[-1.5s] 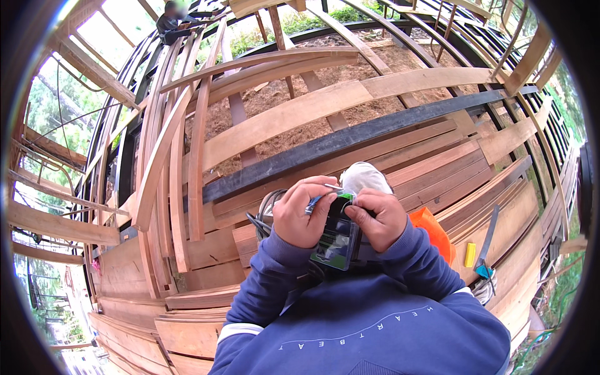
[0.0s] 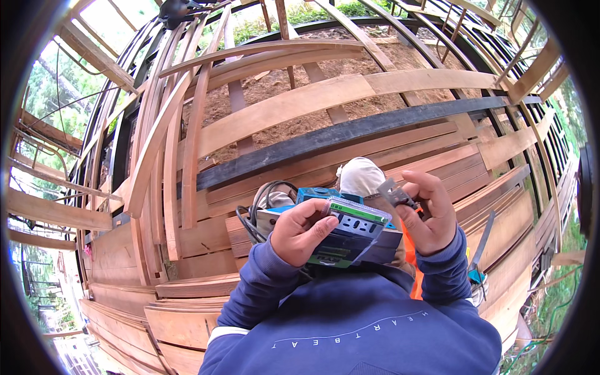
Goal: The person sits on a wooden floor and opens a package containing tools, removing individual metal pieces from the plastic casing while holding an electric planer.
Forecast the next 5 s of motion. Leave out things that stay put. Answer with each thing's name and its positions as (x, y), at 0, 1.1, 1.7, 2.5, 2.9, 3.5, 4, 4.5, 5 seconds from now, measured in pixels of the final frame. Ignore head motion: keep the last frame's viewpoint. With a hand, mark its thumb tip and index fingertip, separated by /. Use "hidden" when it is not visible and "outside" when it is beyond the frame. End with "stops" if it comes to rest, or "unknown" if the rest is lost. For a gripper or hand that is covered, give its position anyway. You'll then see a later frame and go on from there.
clear plastic blade package with green and black card: (345, 234) (341, 229) (343, 228) (336, 224) (336, 227) (334, 230) (329, 226) (339, 225) (317, 251)
dull dark metal planer blade: (396, 196) (367, 205) (377, 200) (423, 187) hidden hidden hidden hidden (385, 182)
shiny slotted metal planer blade: (354, 223) (346, 214) (347, 211) (340, 203) (338, 206) (332, 207) (293, 184) (303, 188) (331, 210)
left hand: (333, 219)/(338, 211) (328, 210)/(329, 204) (327, 207)/(327, 201) (316, 203)/(317, 192) (322, 200)/(311, 184) (344, 221)/(323, 192) (273, 177)/(277, 177) (276, 176)/(287, 179) (311, 195)/(319, 197)
right hand: (402, 208)/(404, 178) (391, 216)/(374, 201) (395, 208)/(383, 192) (424, 199)/(415, 183) (363, 217)/(357, 214) (352, 223)/(352, 220) (360, 211)/(365, 219) (378, 207)/(372, 204) (389, 200)/(391, 190)

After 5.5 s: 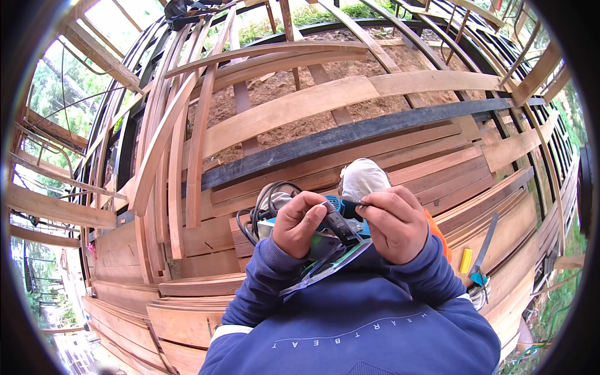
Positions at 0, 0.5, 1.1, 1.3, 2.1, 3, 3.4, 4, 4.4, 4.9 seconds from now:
clear plastic blade package with green and black card: (328, 267) (326, 275) (326, 276) (327, 275) (330, 275) (323, 277) (335, 268) (341, 264) stops
dull dark metal planer blade: (356, 202) (349, 209) (346, 209) (347, 210) (354, 207) (354, 206) (354, 206) (373, 208) (373, 214) (367, 224)
shiny slotted metal planer blade: (337, 223) (338, 226) (338, 230) (340, 231) (344, 229) (345, 229) (340, 224) (320, 215) (325, 218) (328, 231)
left hand: (319, 207)/(326, 208) (322, 211)/(327, 208) (319, 213)/(327, 212) (322, 211)/(329, 208) (332, 216)/(332, 219) (332, 215)/(335, 219) (334, 229)/(328, 202) (306, 205)/(296, 187) (312, 208)/(308, 197) (320, 231)/(315, 218)
right hand: (371, 217)/(365, 209) (356, 237)/(356, 226) (356, 240)/(351, 233) (357, 239)/(353, 232) (362, 233)/(357, 228) (359, 233)/(357, 224) (361, 231)/(359, 224) (372, 237)/(369, 228) (377, 223)/(380, 192) (368, 247)/(364, 208)

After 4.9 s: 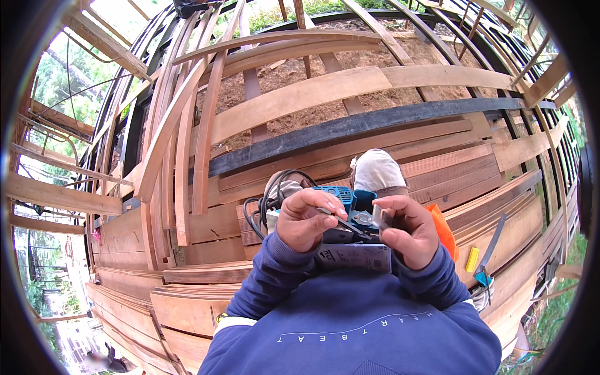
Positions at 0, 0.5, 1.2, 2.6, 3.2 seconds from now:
dull dark metal planer blade: (381, 217) (381, 224) (370, 227) hidden hidden
shiny slotted metal planer blade: (341, 222) (331, 227) (352, 228) (351, 207) (358, 201)
left hand: (333, 222)/(328, 208) (346, 230)/(341, 220) (358, 250)/(353, 243) (338, 190)/(330, 177) (339, 184)/(340, 172)
right hand: (381, 240)/(378, 199) (381, 232)/(374, 221) (379, 237)/(369, 227) (465, 235)/(467, 233) (366, 208)/(363, 202)

